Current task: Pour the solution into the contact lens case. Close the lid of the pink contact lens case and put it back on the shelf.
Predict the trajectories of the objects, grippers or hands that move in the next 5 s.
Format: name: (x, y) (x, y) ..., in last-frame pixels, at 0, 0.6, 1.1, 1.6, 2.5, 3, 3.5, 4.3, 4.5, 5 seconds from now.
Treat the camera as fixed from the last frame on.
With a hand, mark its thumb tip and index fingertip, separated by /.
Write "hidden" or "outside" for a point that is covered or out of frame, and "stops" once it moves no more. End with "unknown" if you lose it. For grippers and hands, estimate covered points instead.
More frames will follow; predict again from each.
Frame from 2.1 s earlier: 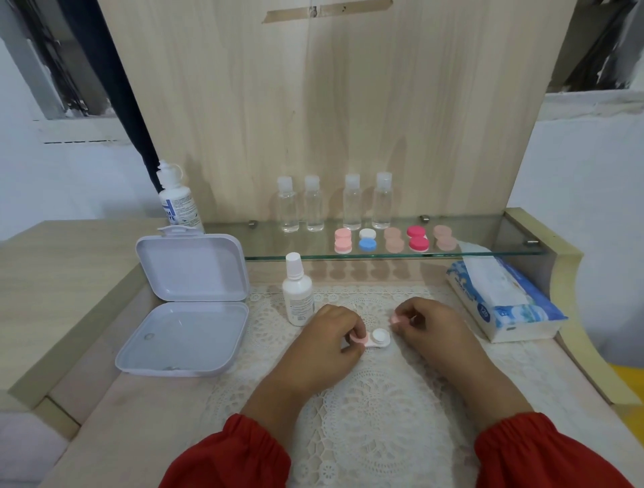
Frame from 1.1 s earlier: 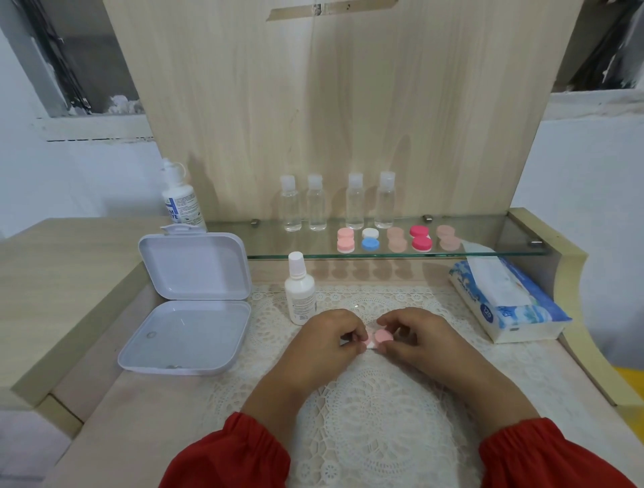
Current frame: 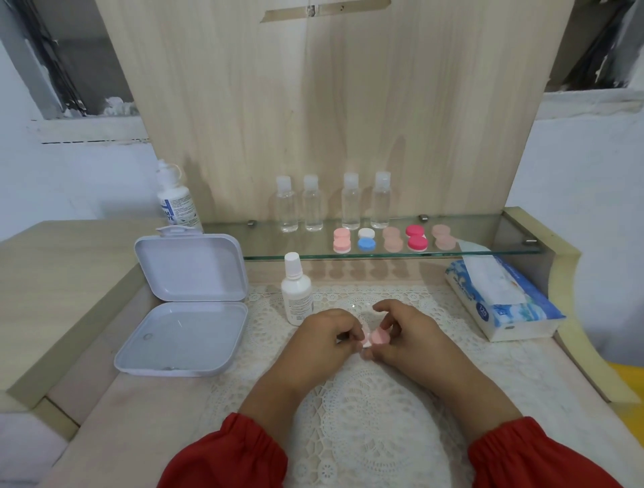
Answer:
pink and white contact lens case: (368, 341) (367, 342) (368, 342) (369, 342) (369, 342) (369, 341) (351, 260) (320, 240) (320, 240) (313, 240)
pink lens case cap: (379, 337) (378, 338) (379, 338) (380, 339) (381, 338) (380, 338) (357, 266) (319, 243) (319, 243) (312, 244)
left hand: (360, 341)/(364, 337) (359, 341)/(364, 338) (359, 341)/(365, 338) (359, 342)/(364, 337) (361, 344)/(365, 338) (358, 344)/(365, 335) (325, 332)/(330, 332) stops
right hand: (363, 349)/(366, 309) (382, 338)/(371, 302) (385, 340)/(371, 304) (383, 342)/(371, 295) (383, 341)/(370, 304) (381, 343)/(367, 319) (345, 275)/(349, 262) (330, 241)/(344, 219) (337, 241)/(351, 227) (312, 241)/(315, 231)

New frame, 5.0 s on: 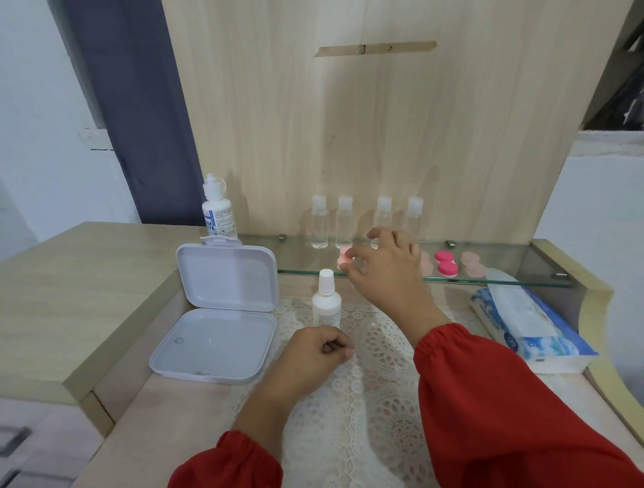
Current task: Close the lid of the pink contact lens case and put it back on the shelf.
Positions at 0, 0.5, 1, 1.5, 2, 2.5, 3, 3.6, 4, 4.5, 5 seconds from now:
pink and white contact lens case: (372, 258) (372, 257) (403, 329) (396, 361) stops
pink lens case cap: (372, 252) (371, 251) (395, 321) (389, 359) (388, 361) (385, 357) stops
pink lens case cap: (373, 262) (373, 261) (411, 334) (405, 358) stops
left hand: (350, 349)/(356, 348) (352, 350)/(357, 348) (351, 346)/(359, 340) (387, 353)/(398, 336) (386, 355)/(399, 336) (395, 355)/(386, 342) (387, 354)/(394, 337) (387, 353)/(396, 335) (389, 355)/(391, 341) (387, 354)/(389, 332) (392, 359)/(387, 343)
right hand: (345, 259)/(347, 249) (367, 256)/(381, 255) (402, 338)/(402, 328) (401, 359)/(393, 341) stops

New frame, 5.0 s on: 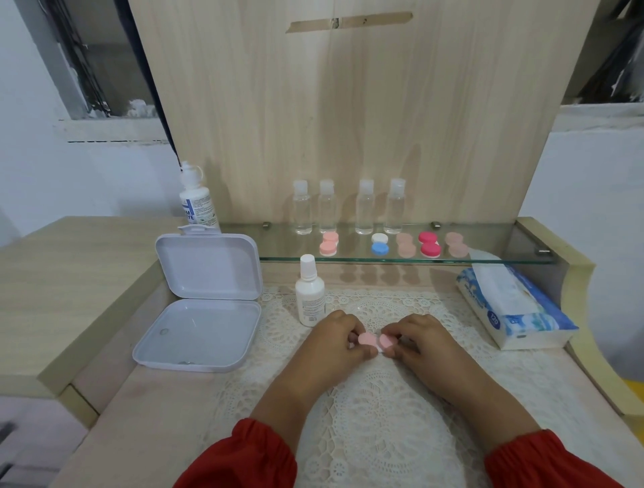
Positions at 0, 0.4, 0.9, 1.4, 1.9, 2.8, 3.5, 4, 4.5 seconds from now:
pink lens case cap: (367, 339) (367, 340) (354, 323) (370, 311) stops
pink lens case cap: (386, 341) (386, 341) (386, 340) (387, 341) (386, 338) (386, 339) (386, 340) (386, 338) (396, 314)
left hand: (375, 341)/(371, 325) (369, 340)/(373, 318) (353, 318)/(354, 305) (359, 306)/(365, 294) (374, 338)/(371, 328) stops
right hand: (382, 344)/(374, 327) (382, 344)/(375, 328) (382, 342)/(374, 327) (383, 342)/(375, 327) (372, 343)/(383, 329) (379, 338)/(378, 329) (380, 345)/(376, 329) (376, 342)/(384, 331) (392, 315)/(396, 304)

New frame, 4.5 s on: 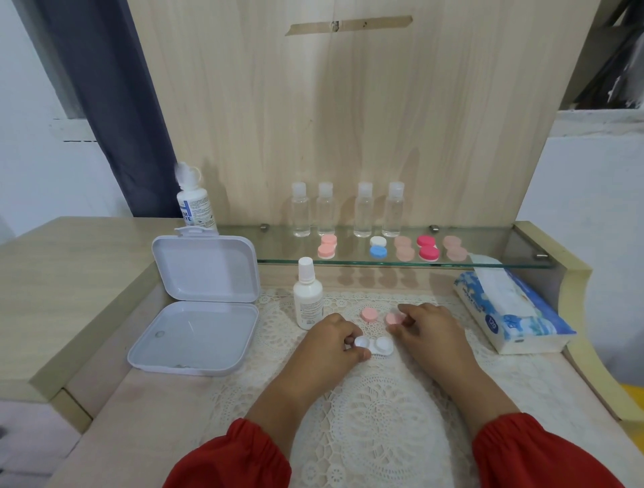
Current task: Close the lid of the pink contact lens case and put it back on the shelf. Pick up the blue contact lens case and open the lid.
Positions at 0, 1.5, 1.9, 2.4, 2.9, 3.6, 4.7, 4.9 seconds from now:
pink and white contact lens case: (373, 345) (248, 322) (203, 323) (204, 321) (369, 353) (384, 354) stops
white tissue: (502, 291) (502, 291) (502, 291) (502, 291) (502, 291) (502, 291) (499, 270) (461, 257)
left hand: (372, 345)/(368, 335) (249, 319)/(244, 309) (202, 323)/(210, 311) (206, 321)/(208, 312) (361, 339)/(359, 328) (375, 329)/(371, 304) (460, 250)/(458, 263) (418, 238)/(422, 248)
right hand: (390, 318)/(394, 307) (397, 326)/(388, 319) (398, 329)/(390, 322) (399, 328)/(390, 322) (406, 320)/(395, 314) (481, 302)/(478, 282) (497, 325)/(544, 301) (500, 326)/(547, 295)

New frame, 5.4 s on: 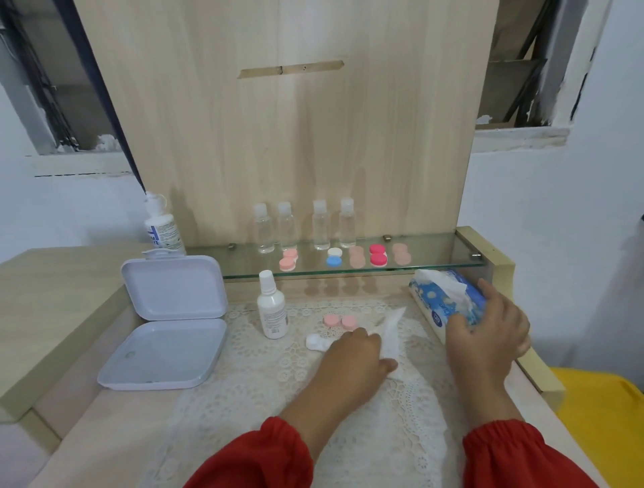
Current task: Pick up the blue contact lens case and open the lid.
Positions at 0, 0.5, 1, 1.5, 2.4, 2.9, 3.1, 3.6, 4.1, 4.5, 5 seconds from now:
white tissue: (388, 335) (349, 323) (305, 334) (319, 341) (318, 343) (312, 342) (318, 342) (316, 336) (319, 336) (318, 341) (308, 338)
left hand: (392, 354)/(372, 347) (313, 324)/(329, 316) (300, 323)/(304, 311) (313, 342)/(327, 326) (307, 342)/(318, 332) (307, 331)/(311, 325) (304, 350)/(315, 333) (309, 335)/(313, 326) (317, 334)/(316, 326) (317, 339)/(317, 327) (308, 336)/(313, 328)
right hand: (462, 320)/(483, 285) (411, 313)/(401, 296) (320, 342)/(322, 327) stops

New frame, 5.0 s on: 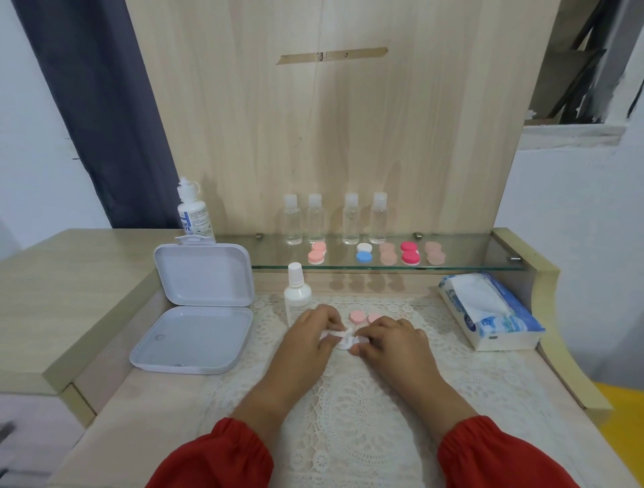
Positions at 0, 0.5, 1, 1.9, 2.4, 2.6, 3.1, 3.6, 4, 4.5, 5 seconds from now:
white tissue: (340, 334) (350, 337) (344, 332) (347, 335) (357, 334) (364, 340) (352, 316) (363, 335) (367, 337) (358, 330) (365, 337)
left hand: (336, 331)/(341, 324) (335, 333)/(347, 315) (333, 333)/(347, 319) (339, 336)/(349, 319) (351, 331)/(358, 322) (351, 336)/(365, 323) (345, 316)/(356, 304) (355, 332)/(362, 318) (355, 332)/(365, 316) (347, 321)/(353, 310) (355, 334)/(364, 325)
right hand: (351, 338)/(351, 325) (351, 337)/(352, 325) (351, 337)/(352, 323) (351, 341)/(352, 327) (357, 340)/(360, 332) (359, 341)/(359, 334) (358, 340)/(358, 329) (356, 342)/(359, 339) (357, 342)/(358, 337) (357, 342)/(359, 331) (358, 342)/(364, 344)

